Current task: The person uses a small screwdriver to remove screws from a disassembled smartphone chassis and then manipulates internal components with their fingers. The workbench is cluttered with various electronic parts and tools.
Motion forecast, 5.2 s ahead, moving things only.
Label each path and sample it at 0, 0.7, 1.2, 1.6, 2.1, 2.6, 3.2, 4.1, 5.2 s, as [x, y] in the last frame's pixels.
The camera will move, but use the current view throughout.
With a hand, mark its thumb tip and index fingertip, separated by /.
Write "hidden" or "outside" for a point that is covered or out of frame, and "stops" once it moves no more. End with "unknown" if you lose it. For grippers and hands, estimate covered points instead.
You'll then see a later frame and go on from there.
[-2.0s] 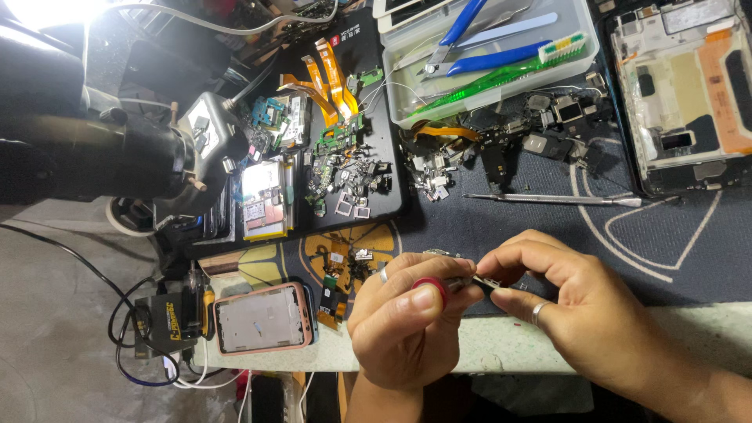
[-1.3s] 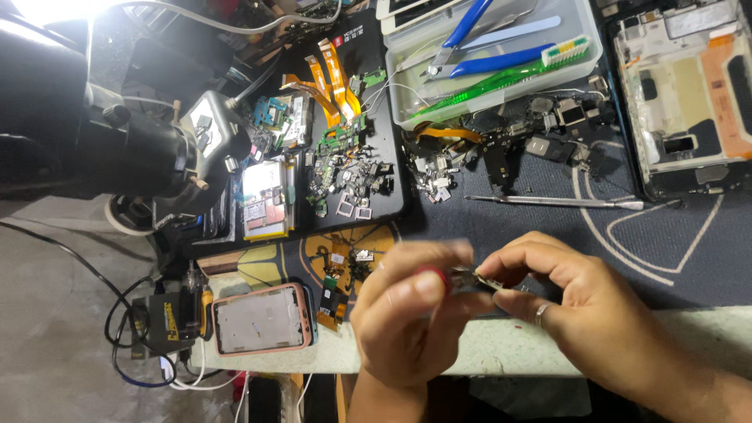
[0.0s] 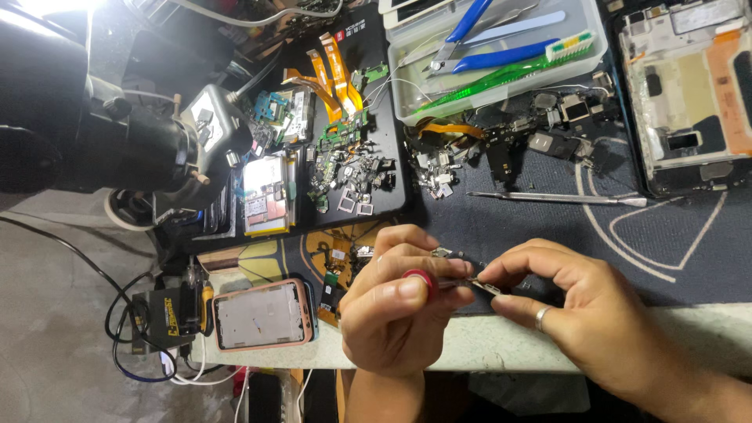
red-capped precision screwdriver: [442, 282] [436, 281] [438, 278] [392, 270] [373, 246] [349, 226] [358, 227] [383, 229] [362, 212]
white-framed phone screen assembly: [482, 282] [483, 283] [485, 281] [480, 277] [483, 265] [521, 272] [529, 280] [529, 275] [557, 270]
left hand: [471, 285]/[413, 276] [481, 306]/[400, 286] [465, 288]/[414, 276] [423, 273]/[327, 268] [379, 243]/[297, 238] [346, 220]/[272, 209] [361, 218]/[286, 202] [390, 225]/[318, 207] [363, 205]/[295, 187]
right hand: [496, 309]/[484, 290] [496, 310]/[487, 290] [498, 308]/[487, 285] [498, 304]/[486, 284] [531, 307]/[492, 266] [529, 348]/[501, 315] [695, 255]/[705, 270] [637, 271]/[623, 258] [552, 278]/[548, 243]

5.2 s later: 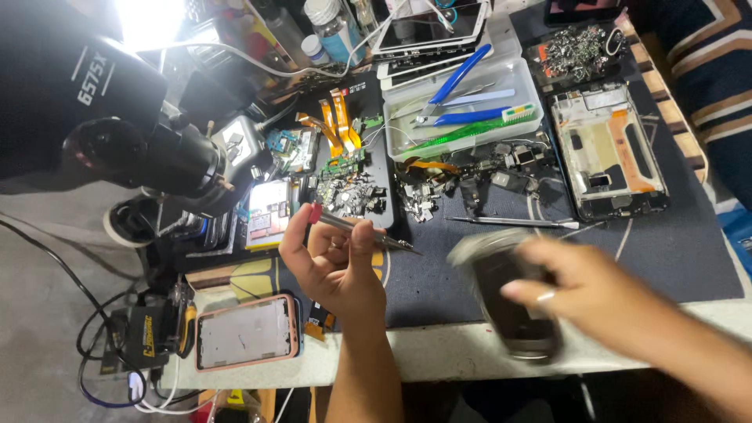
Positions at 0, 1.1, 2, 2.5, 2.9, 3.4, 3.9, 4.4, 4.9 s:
red-capped precision screwdriver: [362, 231] [386, 238] [431, 258] [437, 260] [439, 260] [441, 260] [441, 260] [442, 258] [450, 243]
white-framed phone screen assembly: [510, 296] [527, 296] [504, 300] stops
left hand: [364, 225]/[308, 208] [390, 233]/[338, 208] [451, 264]/[422, 250] [452, 264]/[428, 250] [454, 264]/[433, 248] [455, 265]/[435, 245] [459, 266]/[440, 248] [448, 267]/[444, 251] [455, 250]/[450, 234]
right hand: [507, 295]/[503, 269] [524, 332]/[507, 285] [498, 327]/[479, 276] [498, 334]/[480, 279] [496, 334]/[478, 279] [497, 334]/[479, 279] [498, 334]/[480, 278] [495, 331]/[480, 282] [498, 324]/[482, 278]

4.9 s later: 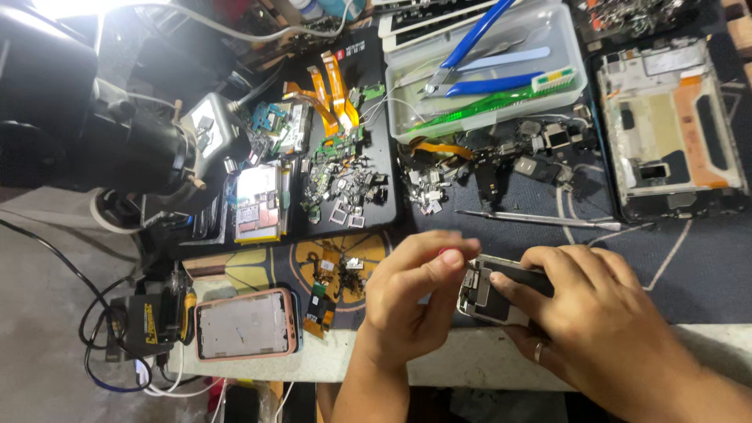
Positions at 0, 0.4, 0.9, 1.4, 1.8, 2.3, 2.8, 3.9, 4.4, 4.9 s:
red-capped precision screwdriver: [456, 255] [453, 264] [453, 269] [453, 268] [445, 260] [434, 270] [454, 266] [425, 287] [433, 287] [435, 286]
left hand: [463, 259]/[454, 249] [474, 277]/[443, 257] [462, 266]/[441, 257] [470, 277]/[438, 251] [454, 263]/[426, 248] [443, 272]/[394, 250] [471, 273]/[425, 249] [454, 286]/[415, 284] [460, 286]/[429, 284] [458, 292]/[432, 283]
right hand: [515, 331]/[498, 279] [517, 334]/[500, 278] [515, 335]/[499, 283] [516, 338]/[498, 282] [521, 341]/[499, 283] [513, 325]/[505, 287] [506, 306]/[507, 282] [523, 342]/[503, 285] [521, 345]/[500, 286] [525, 350]/[501, 287]

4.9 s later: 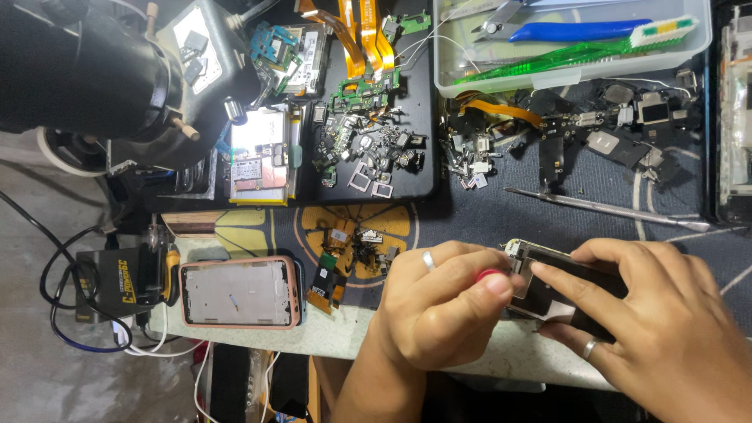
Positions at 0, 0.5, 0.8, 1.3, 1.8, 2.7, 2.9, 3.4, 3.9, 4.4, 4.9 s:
left hand: [518, 281]/[503, 276] [509, 281]/[527, 273] [518, 280]/[517, 271] [507, 276]/[505, 274] [508, 278]/[511, 278] [517, 277]/[510, 274] [508, 277]/[498, 279] [509, 281]/[499, 283] [510, 283]/[501, 285] [520, 289]/[521, 293] [532, 281]/[502, 265]

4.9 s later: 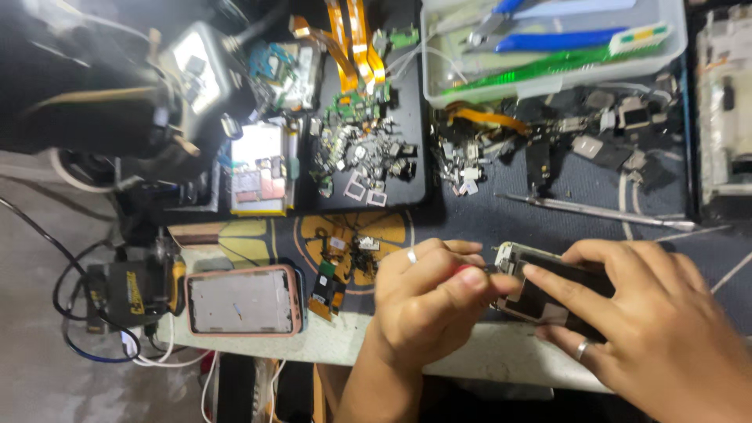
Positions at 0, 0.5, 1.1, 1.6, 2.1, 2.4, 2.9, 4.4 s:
red-capped precision screwdriver: [476, 270] [502, 260] [500, 268] [494, 266] [478, 259] [477, 260] [487, 256] [465, 291]
left hand: [521, 281]/[489, 266] [517, 264]/[510, 255] [510, 266]/[492, 257] [508, 260]/[489, 248] [491, 252]/[455, 247] [490, 255]/[440, 244] [497, 252]/[458, 239] [476, 279]/[443, 294]
right hand: [550, 335]/[533, 269] [549, 328]/[538, 259] [533, 274]/[525, 240] [522, 275]/[518, 251] [521, 279]/[515, 252] [519, 278]/[519, 257] [527, 266]/[528, 251] [524, 351]/[502, 291]

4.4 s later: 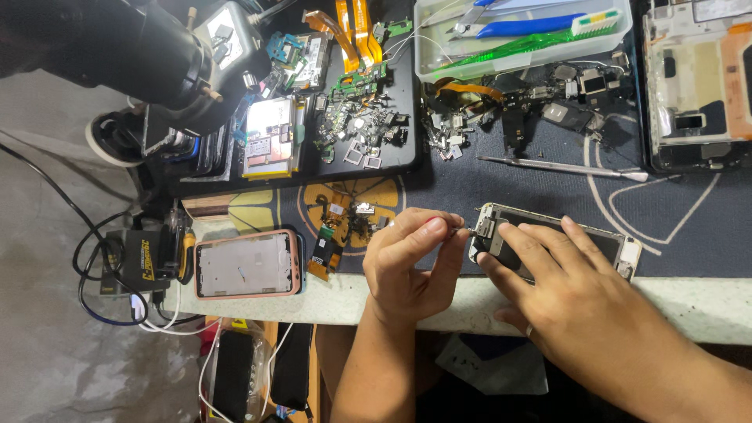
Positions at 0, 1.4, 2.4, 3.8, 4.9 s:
red-capped precision screwdriver: [455, 229] [483, 227] [466, 214] [431, 211] [453, 219]
left hand: [464, 228]/[437, 221] [485, 227]/[475, 217] [469, 225]/[452, 206] [442, 214]/[375, 187] [464, 227]/[406, 197]
right hand: [509, 310]/[489, 255] [505, 310]/[488, 255] [502, 310]/[493, 262] [507, 292]/[505, 250] [513, 249]/[507, 233]

